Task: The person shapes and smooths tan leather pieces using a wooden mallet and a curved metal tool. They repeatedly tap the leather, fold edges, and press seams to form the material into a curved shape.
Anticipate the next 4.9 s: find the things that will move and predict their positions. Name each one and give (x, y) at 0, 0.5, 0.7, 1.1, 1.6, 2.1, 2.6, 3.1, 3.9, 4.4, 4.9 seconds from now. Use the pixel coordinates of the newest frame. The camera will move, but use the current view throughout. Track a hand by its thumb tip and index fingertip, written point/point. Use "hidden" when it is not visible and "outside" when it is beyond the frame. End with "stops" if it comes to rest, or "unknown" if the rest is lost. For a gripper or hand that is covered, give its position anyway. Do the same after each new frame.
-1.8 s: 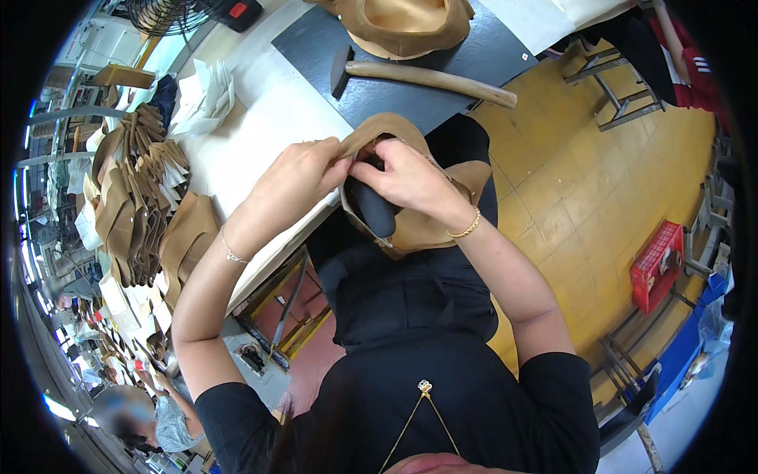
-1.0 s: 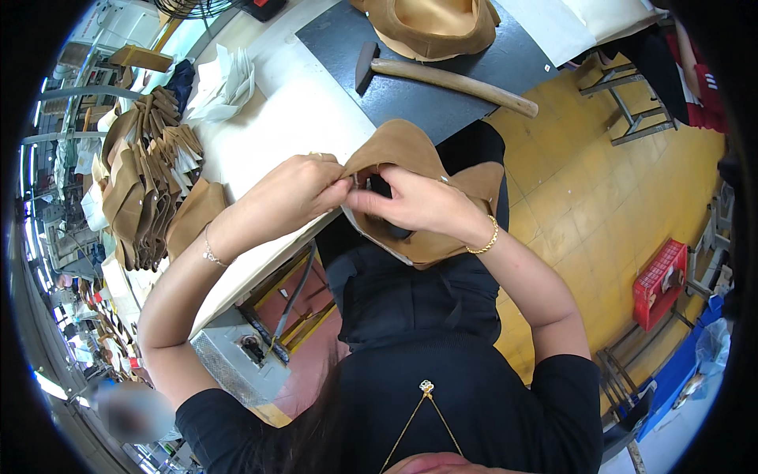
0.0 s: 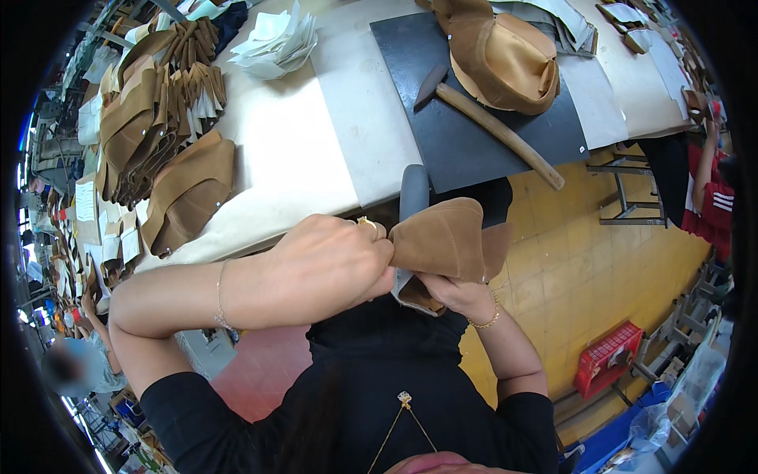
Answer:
tan leather shoe upper: (441, 243) (441, 264) (451, 272) (456, 273) (469, 299) (460, 305) (445, 283) (454, 282) (430, 285) (442, 301) (438, 266)
left hand: (381, 274)/(360, 266) (418, 221)/(421, 240) (437, 248)/(429, 260) (433, 268)/(429, 250) (438, 305)/(444, 286) (432, 307)/(460, 261) (402, 310)/(411, 303) (402, 285)/(417, 289) (380, 293)/(390, 279) (453, 280)/(439, 292) (410, 255)/(426, 253)
right hand: (408, 274)/(397, 257) (437, 289)/(446, 237) (447, 299)/(457, 250) (434, 303)/(459, 251) (440, 340)/(462, 267) (429, 333)/(445, 263) (421, 304)/(441, 255) (406, 304)/(426, 255) (399, 302)/(402, 255) (429, 325)/(430, 265) (439, 294)/(455, 281)

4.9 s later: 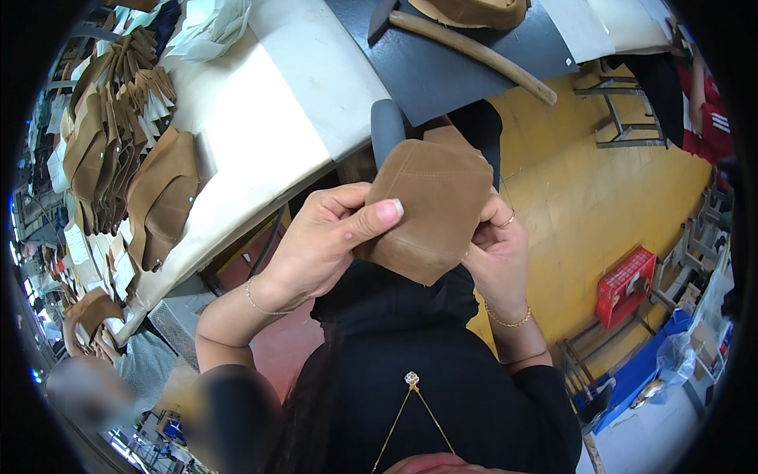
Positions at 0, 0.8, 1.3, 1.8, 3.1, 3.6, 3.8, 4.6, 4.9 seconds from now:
tan leather shoe upper: (429, 207) (432, 226) (436, 227) (439, 233) (441, 246) (435, 237) (428, 237) (433, 232) (428, 229)
left hand: (390, 200)/(412, 195) (400, 223)/(404, 226) (429, 231)/(438, 220) (429, 227)/(442, 220) (425, 241)/(447, 234) (408, 227)/(436, 227) (395, 217)/(424, 212) (443, 289)/(428, 205) (437, 290)/(420, 209)
right hand: (437, 240)/(453, 222) (429, 284)/(425, 266) (437, 290)/(432, 267) (433, 299)/(430, 275) (434, 302)/(438, 276) (436, 292)/(439, 264) (480, 273)/(478, 262) (473, 240)/(478, 244) (471, 241)/(473, 241)

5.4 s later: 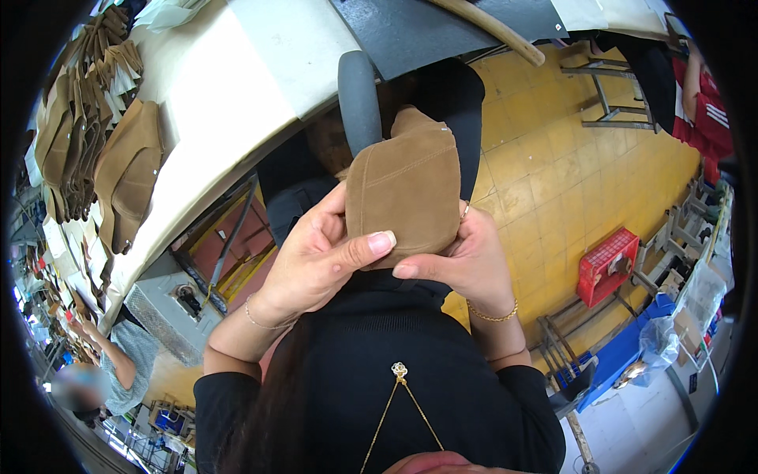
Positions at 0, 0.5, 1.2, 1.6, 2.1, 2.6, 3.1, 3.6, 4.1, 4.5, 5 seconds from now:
tan leather shoe upper: (404, 193) (401, 199) (399, 207) (364, 240) (367, 116) (366, 115) (359, 119) (367, 117) stops
wooden-handled hammer: (471, 13) (471, 13) (471, 13) (471, 13) (471, 13) (471, 13) (471, 13) (471, 13) outside (455, 30) (482, 128)
left hand: (394, 241)/(389, 167) (373, 223)/(382, 171) (395, 266)/(402, 231) (350, 295)/(375, 245) (370, 151)/(352, 74) (380, 158)/(343, 76) (381, 163)/(344, 76) (396, 161)/(349, 74) (389, 168)/(348, 78) (392, 168)/(348, 77) (393, 163)/(348, 76)
right hand: (394, 270)/(398, 207) (414, 245)/(402, 218) (435, 210)/(401, 206) (441, 304)/(420, 273) (387, 75)/(401, 91) (371, 84)/(395, 76) (356, 103)/(375, 80) (374, 83)/(381, 77) outside (468, 58)/(457, 34) (471, 151)/(461, 103)

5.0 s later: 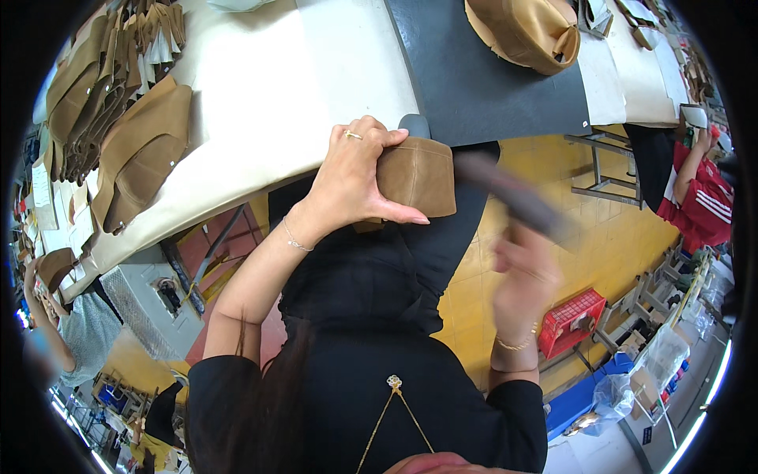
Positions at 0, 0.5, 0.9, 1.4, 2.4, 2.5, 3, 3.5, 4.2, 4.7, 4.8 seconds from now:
wooden-handled hammer: (519, 231) (523, 226) (551, 246) (475, 234) (468, 266) (470, 262) (527, 178) (493, 196) (512, 241) (494, 235) (493, 258)
left hand: (419, 221)/(402, 133) (422, 220)/(398, 132) (420, 221)/(400, 128) (408, 230)/(398, 126) (394, 233)/(400, 126) (394, 232)/(400, 125) (412, 209)/(390, 126) (407, 216)/(392, 126) (398, 223)/(391, 126) (397, 220)/(395, 124) (393, 218)/(393, 125)
right hand: (498, 236)/(501, 195) (482, 241)/(497, 190) (476, 231)/(473, 184) (458, 248)/(462, 201) (452, 262)/(428, 244) (459, 254)/(440, 227) (505, 196)/(493, 139) (492, 185)/(466, 142) (475, 233)/(474, 191) (478, 230)/(425, 185) (477, 245)/(423, 203)

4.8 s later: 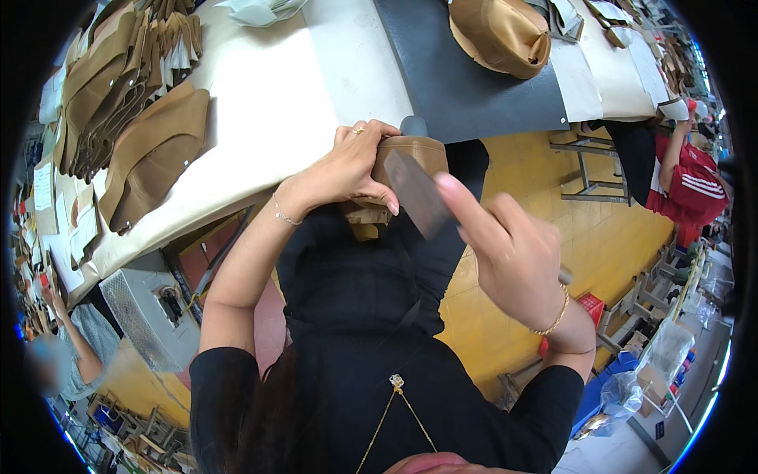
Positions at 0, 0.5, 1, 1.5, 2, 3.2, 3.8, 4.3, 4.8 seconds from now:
tan leather shoe upper: (405, 168) (413, 172) (413, 174) (411, 166) (405, 178) (382, 252) (378, 244) (371, 256) (374, 255)
wooden-handled hammer: (491, 235) (472, 251) (512, 114) (496, 97) stops
left hand: (397, 214)/(395, 130) (389, 205)/(397, 135) (406, 186)/(390, 139) (409, 196)/(406, 143) (405, 225)/(393, 165) (365, 266)/(384, 242) (382, 294)/(383, 267) (386, 310)/(384, 279) (382, 300)/(382, 274)
right hand: (476, 223)/(428, 179) (460, 252)/(419, 232) (489, 90)/(485, 62) (414, 184)/(426, 124) (408, 231)/(427, 166) (439, 241)/(420, 257) (411, 269)/(389, 251) (407, 261)/(383, 266) (406, 266)/(386, 268)

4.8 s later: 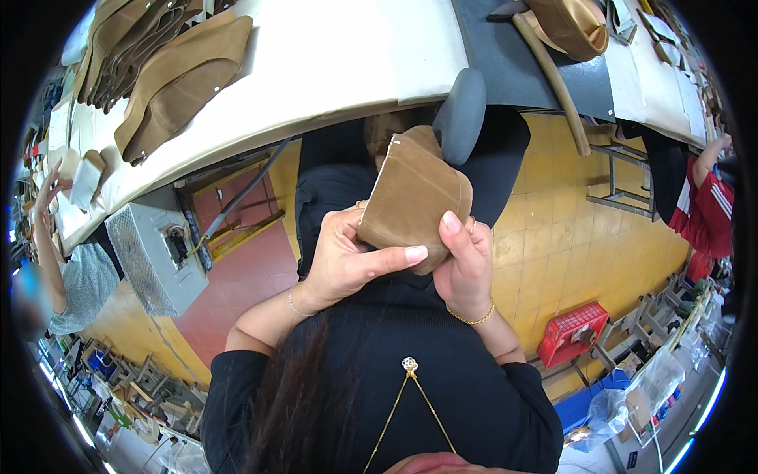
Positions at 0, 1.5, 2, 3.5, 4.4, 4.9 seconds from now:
tan leather shoe upper: (415, 201) (475, 163) (478, 141) (457, 153) (505, 73) outside
left hand: (418, 252)/(420, 225) (405, 150)/(451, 127) (424, 133)/(471, 118) (442, 170)/(446, 131) (290, 141)/(402, 111) outside
right hand: (448, 219)/(426, 218) (519, 131)/(511, 120) (515, 86)/(500, 118) (441, 203)/(492, 85) (613, 93)/(613, 47) (535, 74)/(552, 59)

